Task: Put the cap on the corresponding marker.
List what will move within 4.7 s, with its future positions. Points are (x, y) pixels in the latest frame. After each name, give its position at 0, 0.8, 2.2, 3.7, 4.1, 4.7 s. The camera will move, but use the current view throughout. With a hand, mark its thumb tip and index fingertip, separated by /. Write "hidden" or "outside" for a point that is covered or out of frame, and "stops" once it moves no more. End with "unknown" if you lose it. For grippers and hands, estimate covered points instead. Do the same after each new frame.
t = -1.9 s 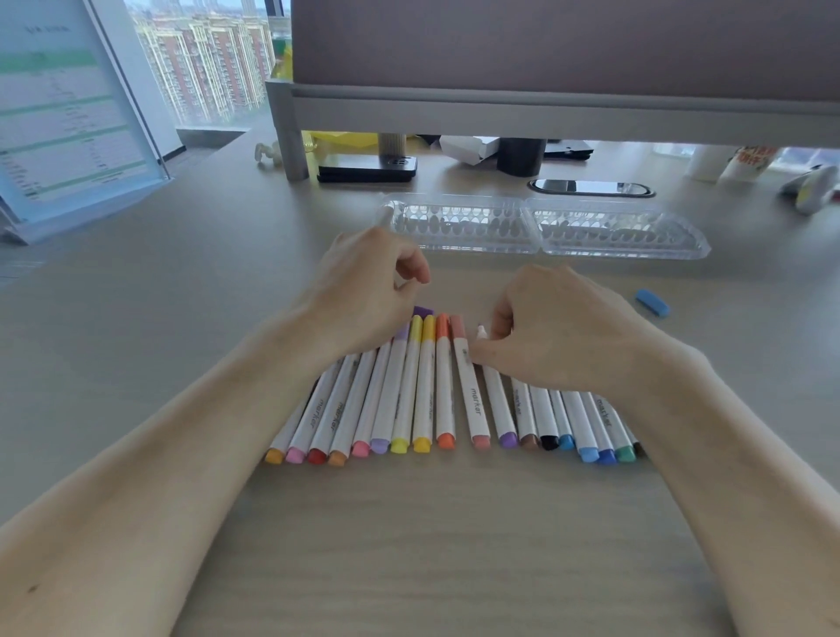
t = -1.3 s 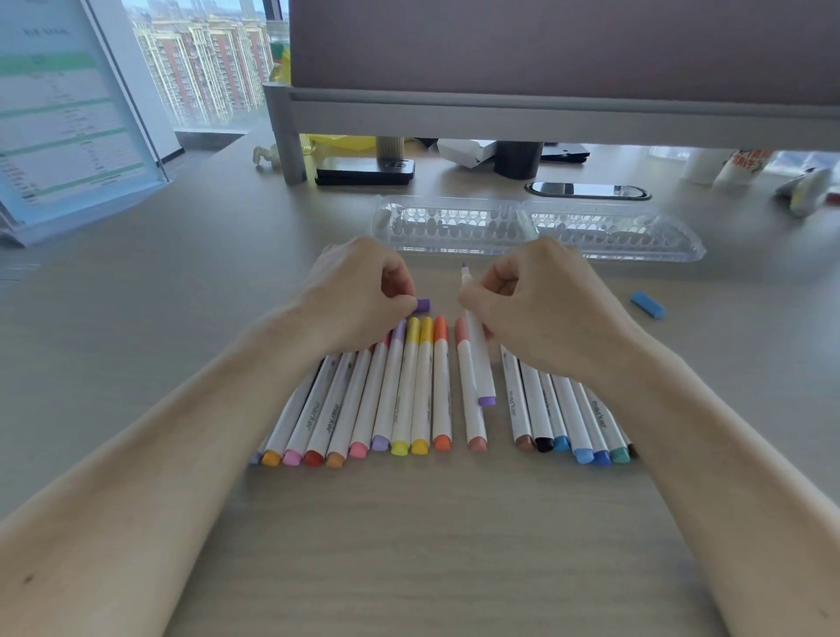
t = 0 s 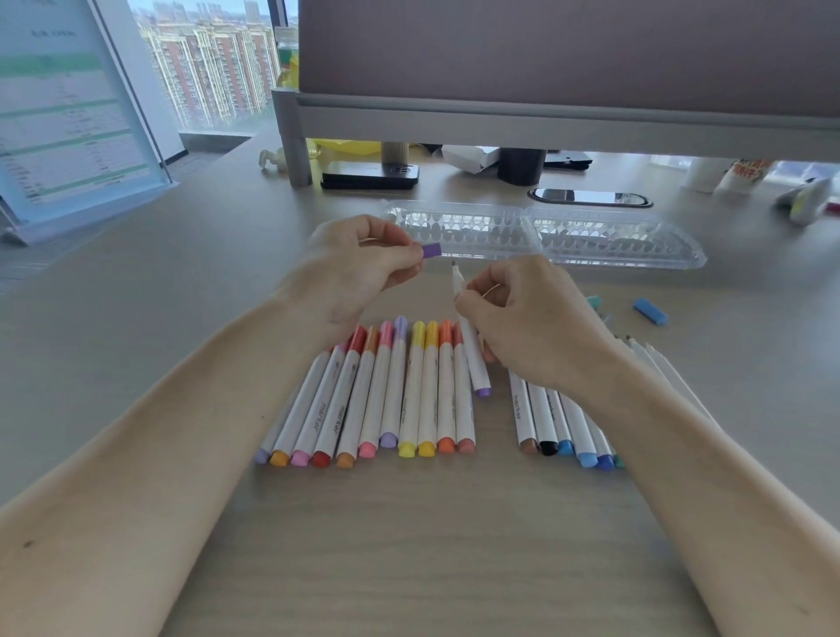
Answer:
white marker with purple end: (470, 335) (473, 312) (478, 310) (476, 386) stops
purple cap: (430, 251) (416, 229) (447, 243) hidden (471, 330) (471, 330)
white marker with light brown end: (520, 398) (520, 398) (520, 398) (520, 393) (532, 352) (619, 277)
left hand: (419, 259)/(414, 247) (420, 231)/(424, 214) (459, 240)/(458, 235) (520, 347)/(482, 351) (537, 299)/(494, 321) (565, 275)/(546, 286)
right hand: (456, 289)/(459, 306) (465, 273)/(457, 290) (480, 242)/(471, 283) (583, 273)/(559, 314) (585, 267)/(561, 307) (591, 259)/(567, 274)

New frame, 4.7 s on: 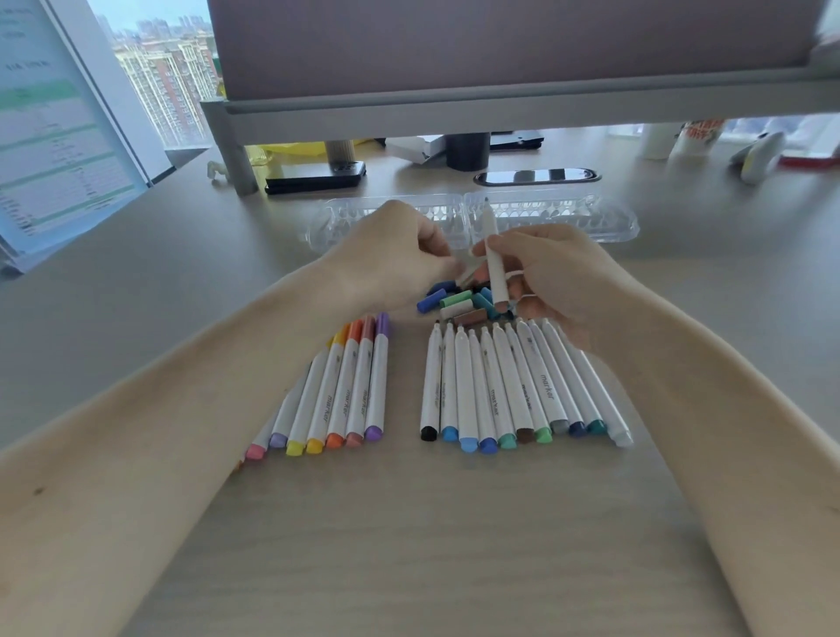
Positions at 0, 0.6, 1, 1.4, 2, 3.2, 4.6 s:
white marker with light brown end: (495, 259) (496, 266) (483, 277) (455, 262) (450, 283) (442, 271) (392, 372)
light brown cap: (470, 317) (427, 285) (397, 263) (398, 265) (400, 268) (396, 252) hidden
left hand: (470, 260)/(456, 273) (486, 311)/(465, 314) (397, 262)/(399, 266) (368, 245)/(380, 240) (392, 267)/(404, 270) (379, 236)/(398, 252) (428, 307)/(404, 316)
right hand: (493, 242)/(472, 259) (494, 246)/(475, 263) (468, 247)/(462, 273) (449, 266)/(448, 263) (441, 282)/(438, 287) (423, 266)/(443, 287) (495, 207)/(469, 244)

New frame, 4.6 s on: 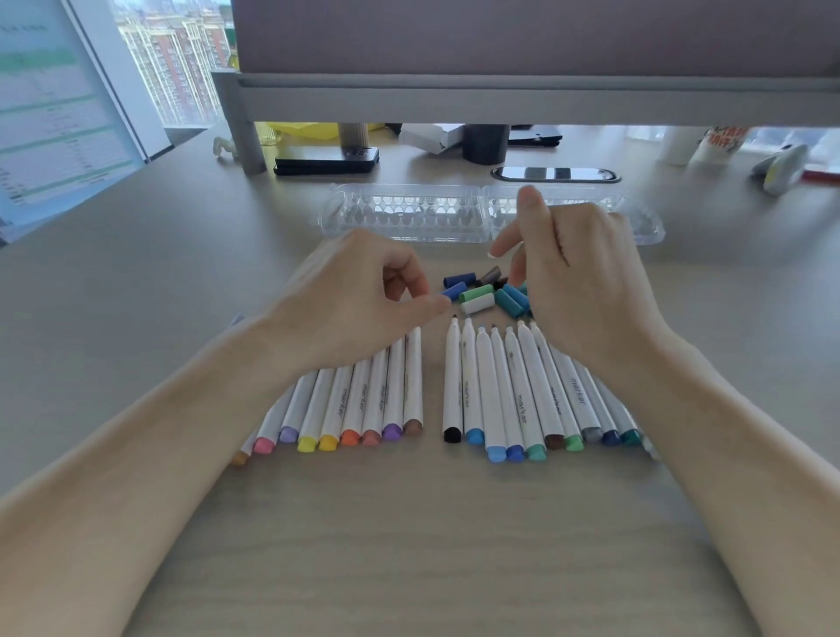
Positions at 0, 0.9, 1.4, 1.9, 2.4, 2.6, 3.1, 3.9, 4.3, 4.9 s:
white marker with black end: (453, 380) (498, 259) (609, 245) (621, 242) (555, 253) (558, 256) (568, 264) (452, 364) (469, 378) (454, 374)
black cap: hidden hidden (512, 279) (520, 263) (467, 228) (476, 233) (491, 245) (439, 303) hidden hidden
white marker with sky-blue end: (471, 381) (471, 381) (471, 381) (471, 381) (471, 381) (471, 381) (471, 381) (471, 381) (471, 381) (457, 364)
left hand: (453, 300)/(427, 308) (507, 195)/(489, 243) (513, 264)/(509, 265) (521, 262)/(504, 272) (460, 237)/(466, 230) (464, 240)/(473, 231) (479, 235)/(487, 239) (475, 275)/(459, 308) (494, 324)/(468, 330) (484, 307)/(437, 327)
right hand: (533, 197)/(498, 236) (516, 204)/(496, 265) (592, 231)/(575, 262) (598, 229)/(577, 255) (548, 270)/(535, 265) (545, 274)/(532, 266) (545, 267)/(544, 292) (583, 215)/(547, 278) (654, 181)/(553, 254) (654, 177)/(554, 259)

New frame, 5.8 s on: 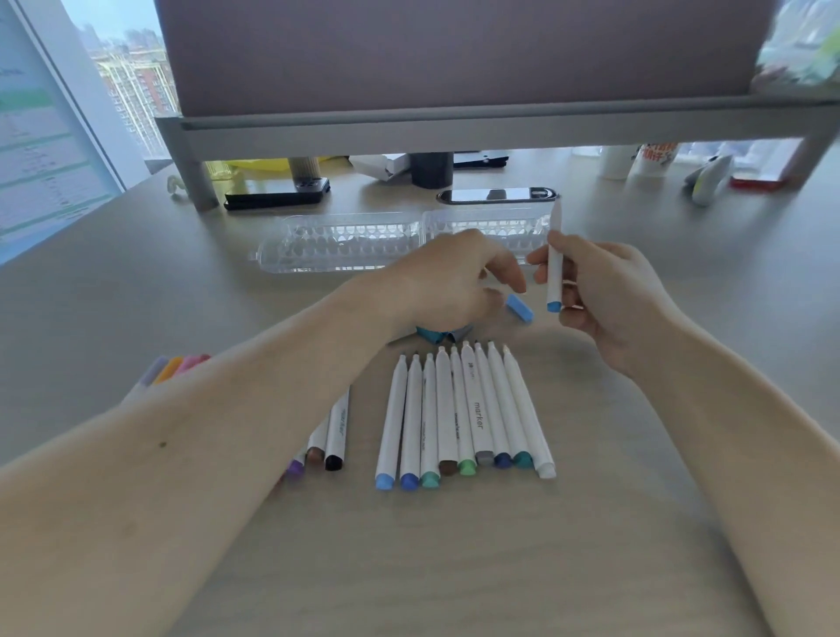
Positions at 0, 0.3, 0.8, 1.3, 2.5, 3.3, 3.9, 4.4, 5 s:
white marker with sky-blue end: (555, 259) (550, 262) (520, 274) (501, 284) (451, 296) (437, 304) (425, 301) (347, 402) (345, 426)
sky-blue cap: (435, 323) (435, 323) (435, 323) hidden (374, 252) (396, 273) (390, 257) hidden hidden
pale blue cap: (518, 309) (507, 312) (484, 319) stops
left hand: (503, 293)/(525, 286) (504, 309)/(508, 304) (458, 290)/(463, 289) (447, 322)/(454, 316) (351, 248)/(376, 252) (376, 256)/(393, 263) (380, 244)/(397, 262) (375, 301)/(369, 333) (410, 371)/(372, 388)
right hand: (554, 234)/(530, 263) (544, 237)/(525, 265) (512, 253)/(492, 282) (493, 261)/(477, 295) (456, 295)/(453, 304) (439, 297)/(445, 309) (430, 287)/(437, 310) (460, 265)/(466, 323) (458, 259)/(463, 313)

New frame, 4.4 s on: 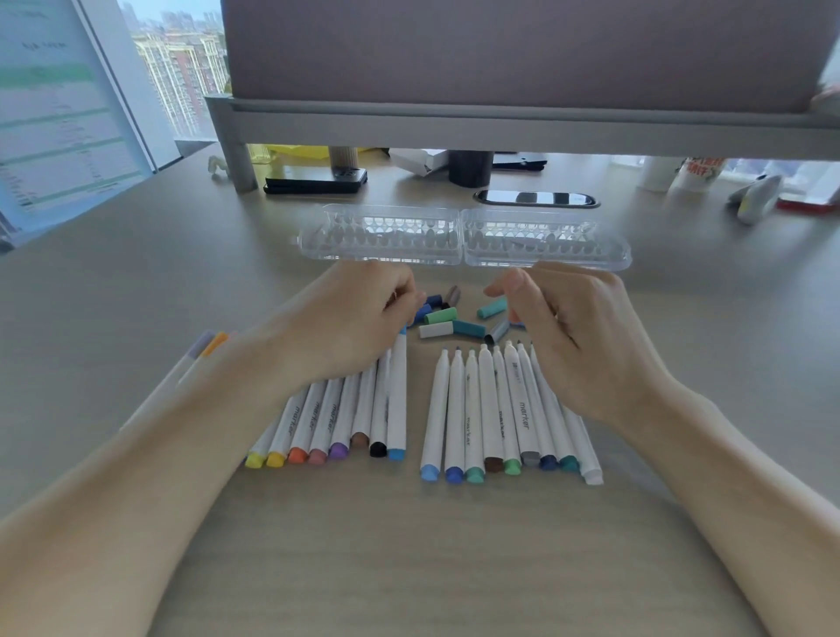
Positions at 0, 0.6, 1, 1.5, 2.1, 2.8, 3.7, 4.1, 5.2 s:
white marker with sky-blue end: (398, 390) (396, 409) stops
white marker with pale blue end: (437, 415) (425, 416) (426, 408) (481, 314) (558, 257) (576, 267) (474, 349) (471, 345) (415, 403)
pale blue cap: (525, 321) (525, 321) (525, 321) (525, 321) (525, 321) (540, 323) (417, 254) (440, 268) hidden
left hand: (421, 293)/(412, 324) (453, 366)/(414, 379) (459, 352)/(414, 369) (467, 264)/(469, 288) (433, 298)/(444, 302) (532, 314)/(530, 299) (407, 237)/(414, 225) (433, 250)/(441, 243) (436, 304)/(429, 314)
right hand: (520, 262)/(513, 322) (522, 256)/(509, 312) (524, 249)/(510, 326) (482, 287)/(466, 309) (559, 239)/(549, 257) (575, 249)/(565, 266) (463, 327)/(455, 346) (460, 326)/(455, 345) (433, 377)/(475, 389)

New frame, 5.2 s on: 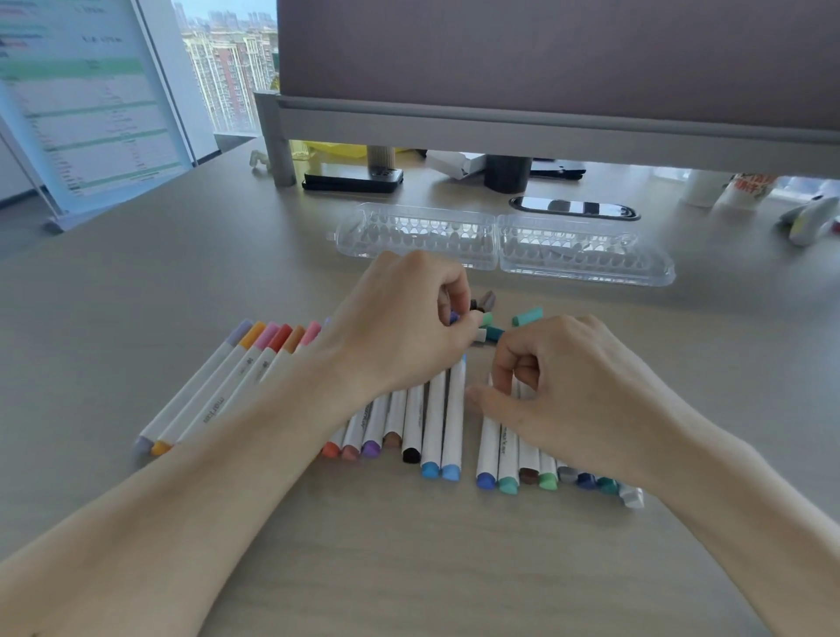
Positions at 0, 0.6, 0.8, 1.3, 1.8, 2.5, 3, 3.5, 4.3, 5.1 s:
white marker with royal blue end: (490, 435) (482, 421) (498, 381) (527, 317) (543, 312) (527, 326) (533, 333) (477, 384) (468, 415) (468, 415)
royal blue cap: (455, 318) (455, 318) (455, 318) (455, 317) (465, 260) (473, 273) (488, 269) (489, 297) (466, 356) (466, 356)
white marker with mint-teal end: (508, 448) (508, 448) (508, 448) (508, 448) (508, 448) (508, 448) (508, 448) (508, 448) (513, 433) (580, 306)
left hand: (475, 309)/(467, 319) (444, 302)/(442, 310) (450, 295)/(445, 309) (454, 308)/(448, 319) (456, 261)/(458, 268) (451, 256)/(477, 270) (471, 259)/(501, 255) (510, 299)/(498, 301) (482, 309)/(477, 321) (506, 298)/(498, 298)
right hand: (469, 382)/(512, 399) (461, 379)/(497, 397) (482, 346)/(516, 384) (521, 287)/(516, 327) (535, 287)/(520, 319) (516, 305)/(505, 333) (508, 296)/(503, 327) (541, 293)/(531, 340) (482, 387)/(516, 396) (576, 272)/(558, 314)

